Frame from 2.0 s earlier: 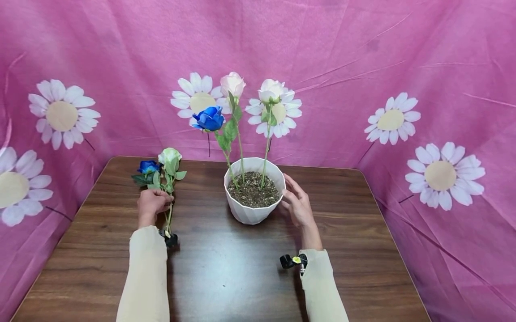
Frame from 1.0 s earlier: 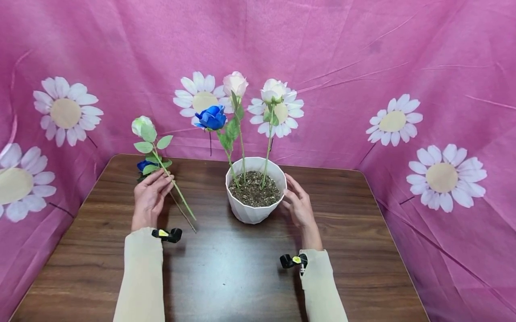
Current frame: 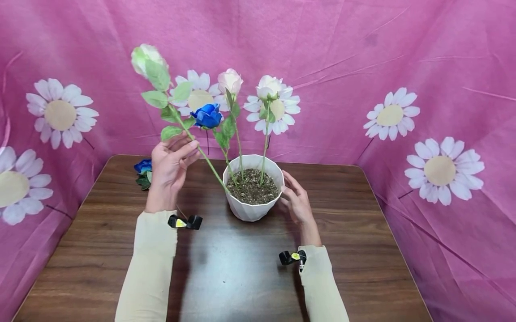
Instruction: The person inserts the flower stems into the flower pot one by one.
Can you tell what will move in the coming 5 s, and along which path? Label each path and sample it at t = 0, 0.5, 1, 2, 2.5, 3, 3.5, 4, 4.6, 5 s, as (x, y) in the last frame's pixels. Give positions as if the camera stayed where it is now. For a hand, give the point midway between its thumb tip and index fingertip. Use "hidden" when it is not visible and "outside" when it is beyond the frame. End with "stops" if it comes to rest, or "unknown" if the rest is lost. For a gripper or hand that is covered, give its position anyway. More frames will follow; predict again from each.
pale green rose with stem: (176, 115) (192, 101) (220, 102) (265, 115) (271, 125) (267, 128) (271, 130) (266, 129) stops
left hand: (193, 137) (212, 128) (241, 134) (272, 142) (278, 151) (274, 152) (276, 151) (274, 153) (269, 151) (256, 155)

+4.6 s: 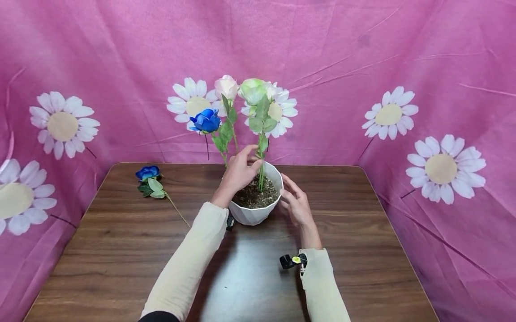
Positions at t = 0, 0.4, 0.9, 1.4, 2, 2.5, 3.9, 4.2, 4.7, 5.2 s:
blue rose with dark leaves: (158, 189) (158, 189) (158, 189) (158, 189) (158, 189) (158, 189) (153, 165) (150, 150) (173, 131) (215, 117)
left hand: (266, 154) (252, 159) (209, 164) (175, 180) (171, 200) (175, 203) (176, 174) (179, 163) (200, 153) (228, 144)

